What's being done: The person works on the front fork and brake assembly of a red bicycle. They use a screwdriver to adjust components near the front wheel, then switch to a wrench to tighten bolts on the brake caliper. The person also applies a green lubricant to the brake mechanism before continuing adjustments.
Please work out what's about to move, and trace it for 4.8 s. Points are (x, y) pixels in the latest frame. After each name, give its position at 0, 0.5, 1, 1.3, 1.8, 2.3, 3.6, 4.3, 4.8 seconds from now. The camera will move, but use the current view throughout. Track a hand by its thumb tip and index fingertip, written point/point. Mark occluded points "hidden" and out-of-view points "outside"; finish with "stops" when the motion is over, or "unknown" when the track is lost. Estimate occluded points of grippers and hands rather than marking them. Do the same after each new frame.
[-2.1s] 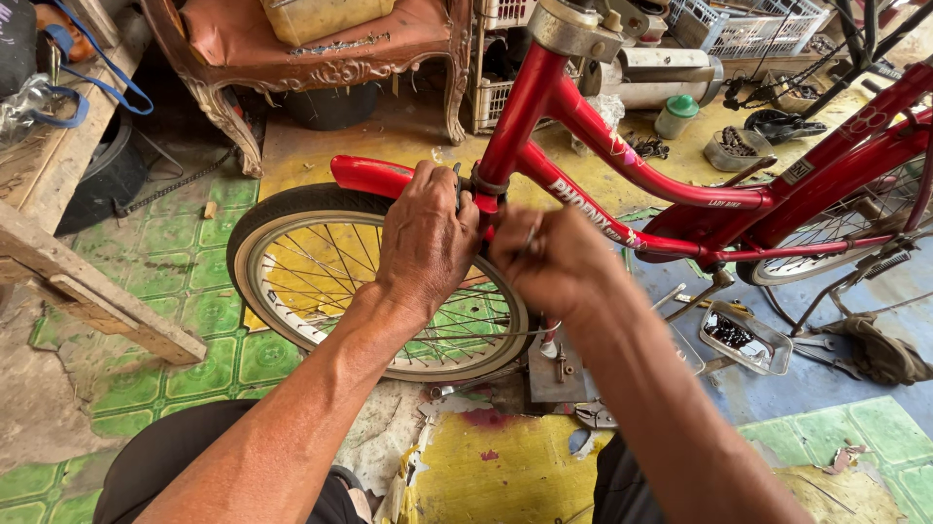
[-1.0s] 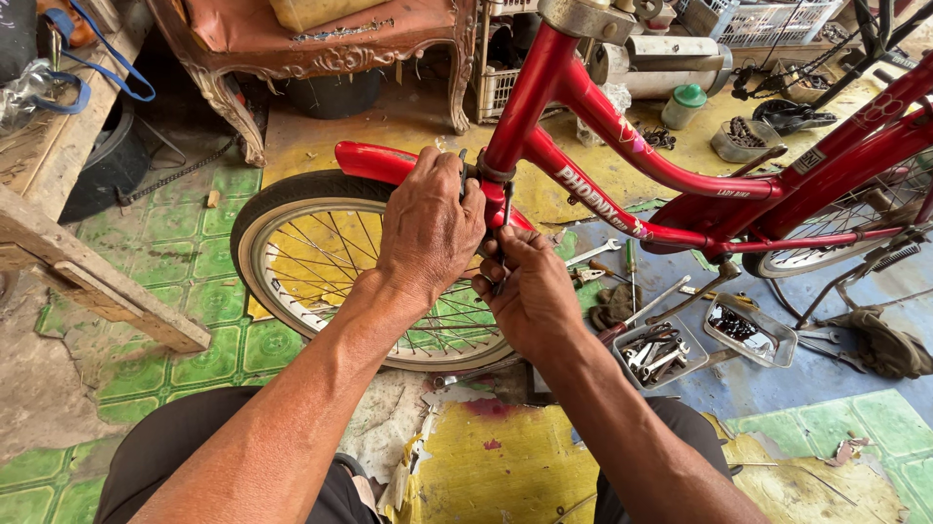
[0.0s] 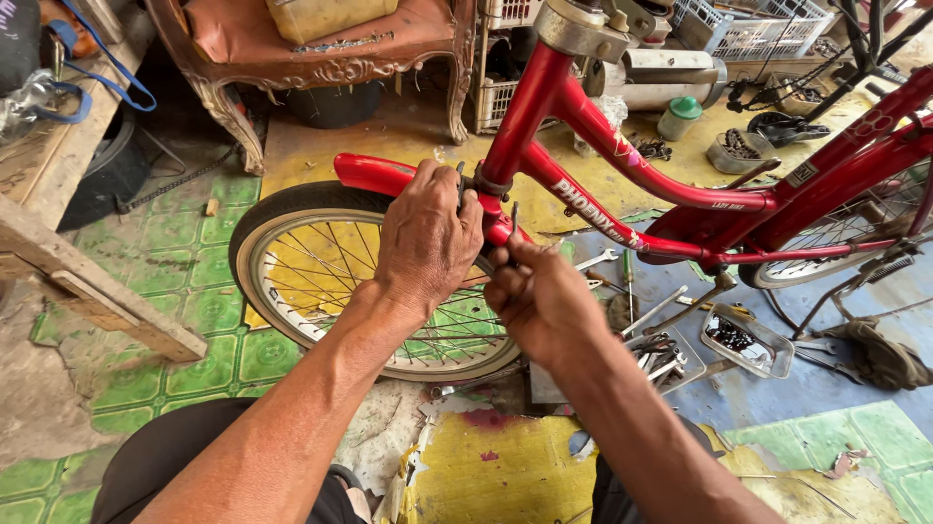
small metal wrench: (513, 240) (503, 235) (501, 235) (516, 224) (506, 238) (499, 238) (508, 238) (497, 247) (539, 220)
right hand: (520, 243)/(516, 248) (505, 242)/(503, 247) (503, 234)/(494, 240) (518, 190)/(508, 185) (504, 240)/(508, 247) (499, 239)/(502, 249) (508, 240)/(511, 249) (498, 234)/(497, 240) (529, 196)/(530, 192)

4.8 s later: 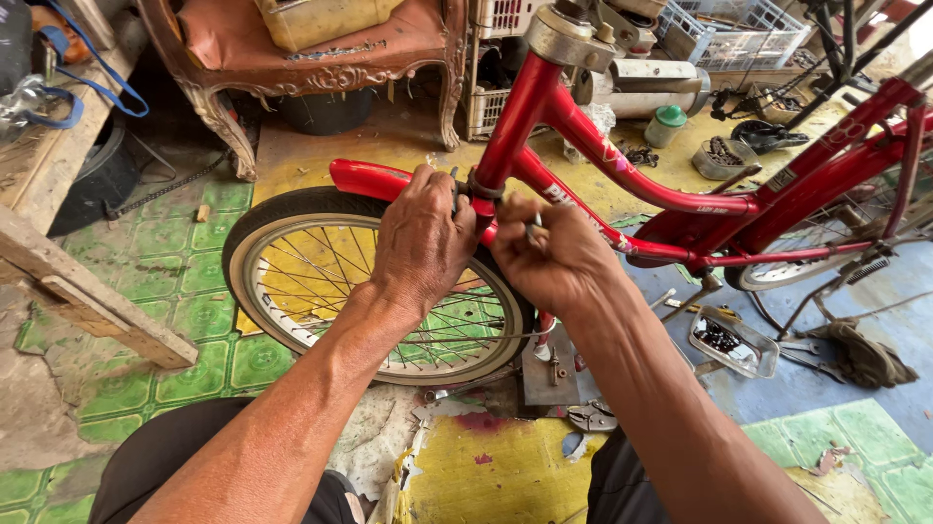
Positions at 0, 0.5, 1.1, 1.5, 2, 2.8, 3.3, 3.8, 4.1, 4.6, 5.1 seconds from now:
small metal wrench: (531, 224) (498, 243) (493, 240) (523, 239) (497, 243) (507, 247) (496, 246) (490, 246) (495, 246) (500, 243) (490, 247)
right hand: (521, 201)/(522, 197) (502, 247)/(501, 255) (494, 240)/(496, 252) (514, 212)/(522, 207) (499, 243)/(500, 254) (511, 229)/(505, 226) (501, 250)/(496, 254) (493, 238)/(490, 247) (506, 250)/(498, 245) (501, 243)/(501, 251) (494, 243)/(488, 254)

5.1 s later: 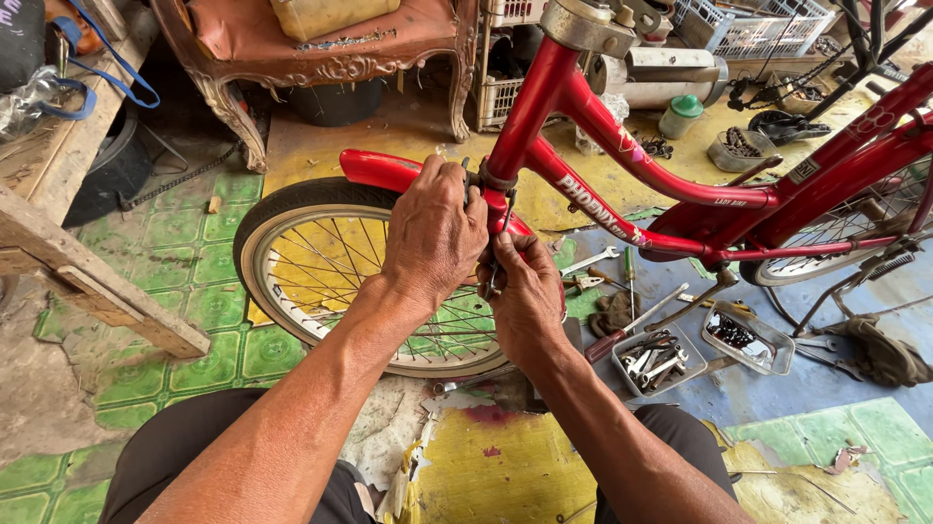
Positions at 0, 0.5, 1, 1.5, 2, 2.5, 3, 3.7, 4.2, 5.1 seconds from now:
small metal wrench: (501, 240) (499, 244) (511, 239) (534, 202) (534, 200) (552, 214) (512, 248) (502, 242) (518, 236) (548, 197)
right hand: (505, 235)/(499, 247) (505, 233)/(503, 244) (516, 225)/(511, 226) (536, 184)/(531, 180) (533, 185)/(529, 179) (551, 192)/(541, 187) (512, 244)/(511, 252) (507, 230)/(505, 240) (525, 211)/(514, 212) (559, 186)/(542, 176)

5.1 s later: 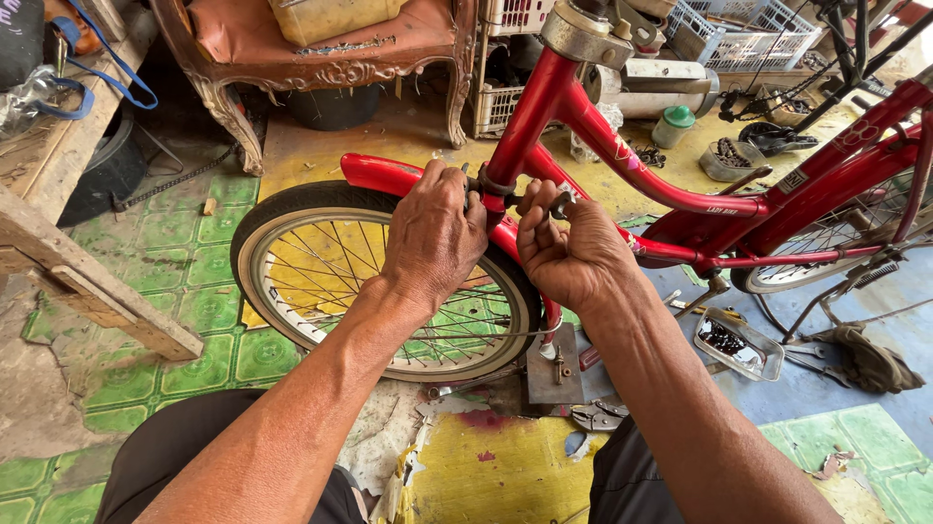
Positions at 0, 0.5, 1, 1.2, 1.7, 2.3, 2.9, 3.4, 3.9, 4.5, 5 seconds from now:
small metal wrench: (544, 204) (533, 249) (510, 252) (504, 250) (502, 248) (541, 202) (515, 260) (500, 245) (494, 252) (529, 237) (543, 206)
right hand: (554, 194)/(538, 183) (545, 238)/(532, 247) (514, 248)/(509, 255) (510, 245)/(505, 252) (510, 232)/(502, 236) (546, 194)/(539, 183) (520, 249)/(516, 251) (504, 243)/(503, 249) (504, 237)/(497, 240) (529, 214)/(519, 208) (546, 189)/(539, 191)

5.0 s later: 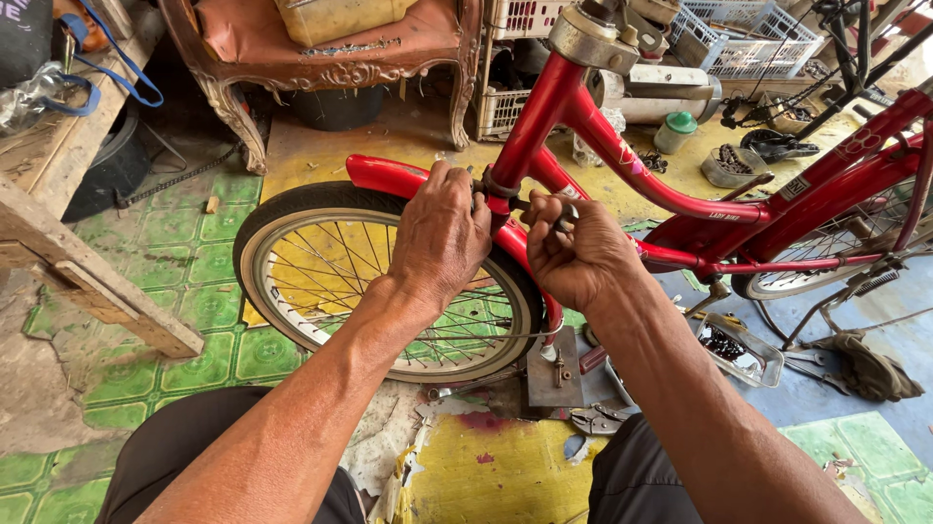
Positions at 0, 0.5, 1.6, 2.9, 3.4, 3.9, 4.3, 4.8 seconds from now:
small metal wrench: (547, 210) (521, 257) (505, 253) (520, 258) (500, 257) (501, 253) (537, 215) (528, 252)
right hand: (550, 193)/(543, 194) (525, 247)/(523, 253) (511, 237)/(507, 243) (526, 250)/(520, 255) (507, 248)/(502, 258) (510, 239)/(503, 243) (541, 202)/(535, 201) (529, 232)/(518, 235)

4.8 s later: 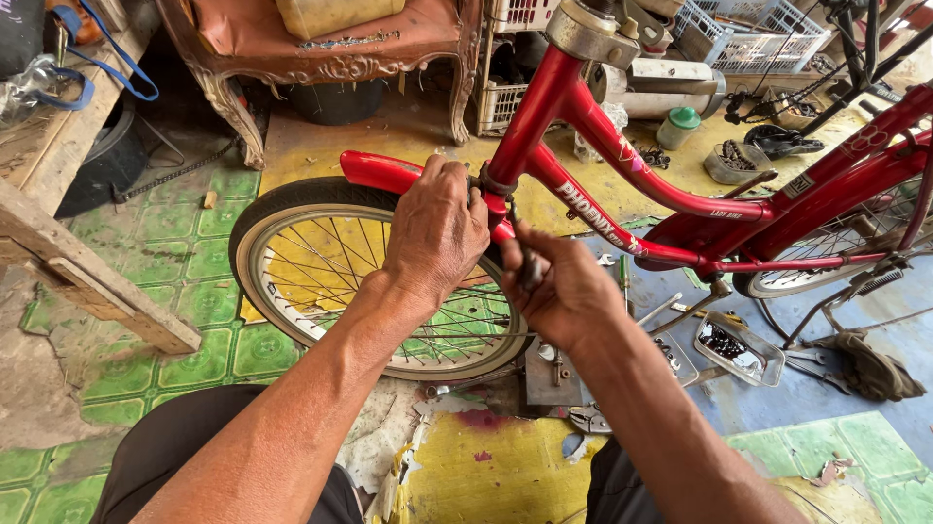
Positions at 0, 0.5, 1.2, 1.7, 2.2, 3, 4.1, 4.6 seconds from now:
small metal wrench: (525, 250) (500, 248) (499, 251) (531, 222) (531, 218) (509, 257) (523, 244) (527, 237)
right hand: (527, 229)/(515, 232) (506, 242)/(503, 248) (502, 225)/(495, 236) (531, 202)/(528, 204) (537, 195)/(526, 200) (516, 247)/(509, 256) (522, 223)/(521, 214) (524, 213)/(522, 212)

